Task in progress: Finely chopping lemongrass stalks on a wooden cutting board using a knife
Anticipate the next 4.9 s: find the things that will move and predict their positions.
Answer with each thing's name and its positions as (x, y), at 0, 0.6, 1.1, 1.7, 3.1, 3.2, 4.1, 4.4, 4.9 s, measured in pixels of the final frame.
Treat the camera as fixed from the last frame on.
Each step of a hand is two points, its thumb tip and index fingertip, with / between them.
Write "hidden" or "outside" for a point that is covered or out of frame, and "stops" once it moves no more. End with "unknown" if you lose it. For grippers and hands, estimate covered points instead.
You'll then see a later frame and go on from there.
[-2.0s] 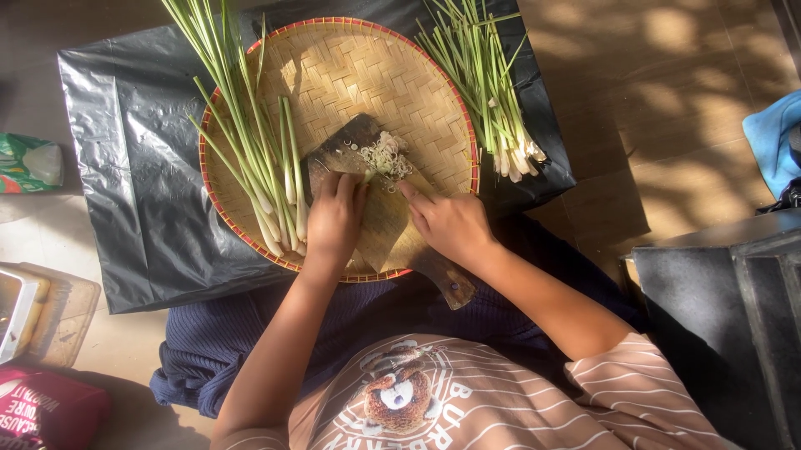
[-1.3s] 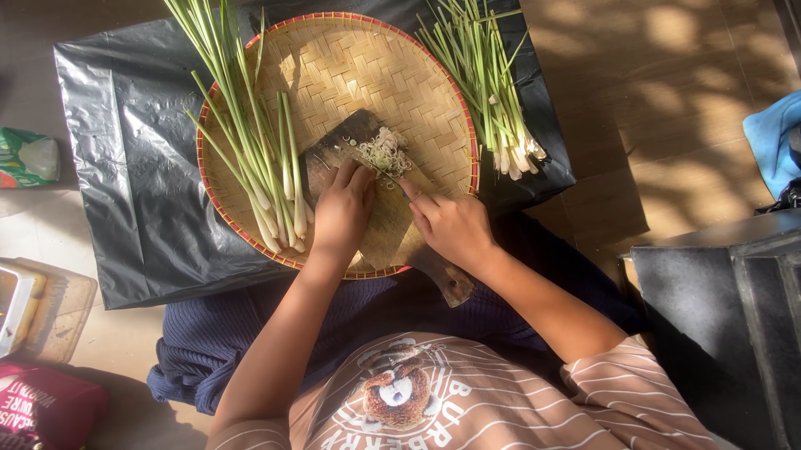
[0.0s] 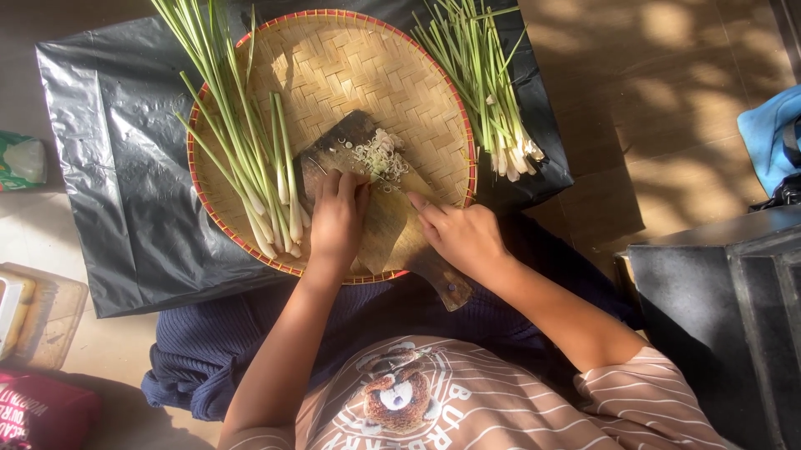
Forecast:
small kitchen knife: (397, 188) (397, 188) (385, 185) (380, 167) (408, 143) (410, 144) (391, 159) stops
short lemongrass stalk piece: (367, 177) (364, 180) (347, 181) (343, 182) (357, 155) (369, 154) (363, 158) (366, 155) (367, 153)
pile of chopped lemongrass: (379, 156) (379, 156) (379, 156) (387, 135) stops
left hand: (370, 186)/(363, 186) (368, 190)/(357, 184) (347, 189)/(342, 183) (345, 189)/(337, 187) (370, 170)/(366, 170) (373, 162)/(371, 161) (362, 166)/(357, 167) (365, 161)/(361, 163) (365, 159)/(358, 162)
right hand: (427, 217)/(417, 201) (431, 220)/(416, 199) (411, 204)/(408, 198) (393, 180)/(381, 162) (418, 161)/(412, 142) (423, 168)/(423, 149) (410, 182)/(409, 164) (405, 185)/(412, 171) (411, 184)/(413, 173)

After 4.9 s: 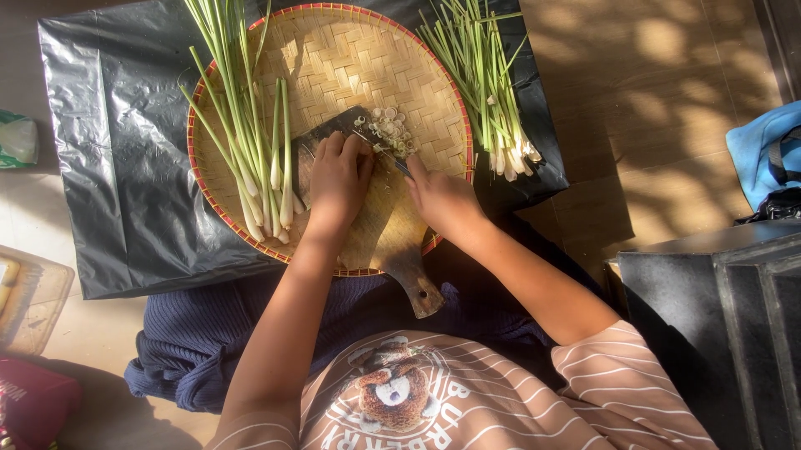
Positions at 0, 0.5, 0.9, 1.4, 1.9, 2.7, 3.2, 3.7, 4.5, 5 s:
small kitchen knife: (394, 157) (392, 154) (405, 169) (394, 150) (392, 154) (401, 160) (396, 158) (389, 151) (395, 161) (411, 171)
right hand: (412, 180)/(415, 169) (411, 178)/(420, 172) (428, 192)/(437, 187) (407, 170)/(416, 161) (407, 175)/(416, 171) (420, 177)/(429, 175) (409, 180)/(417, 169) (403, 175)/(413, 171) (412, 187)/(420, 175) (429, 188)/(441, 188)

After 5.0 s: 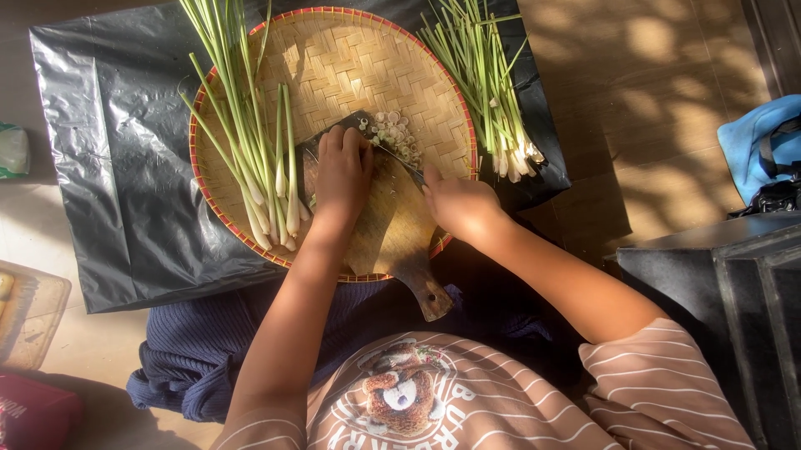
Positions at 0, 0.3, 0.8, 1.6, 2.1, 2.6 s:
small kitchen knife: (412, 171) (399, 160) (395, 156) (412, 173) (402, 160) (397, 164)
right hand: (430, 187)/(442, 187) (413, 182)/(420, 170) (408, 180)/(418, 175) (426, 190)/(435, 186) (415, 181)/(425, 176) (410, 178)/(422, 173)

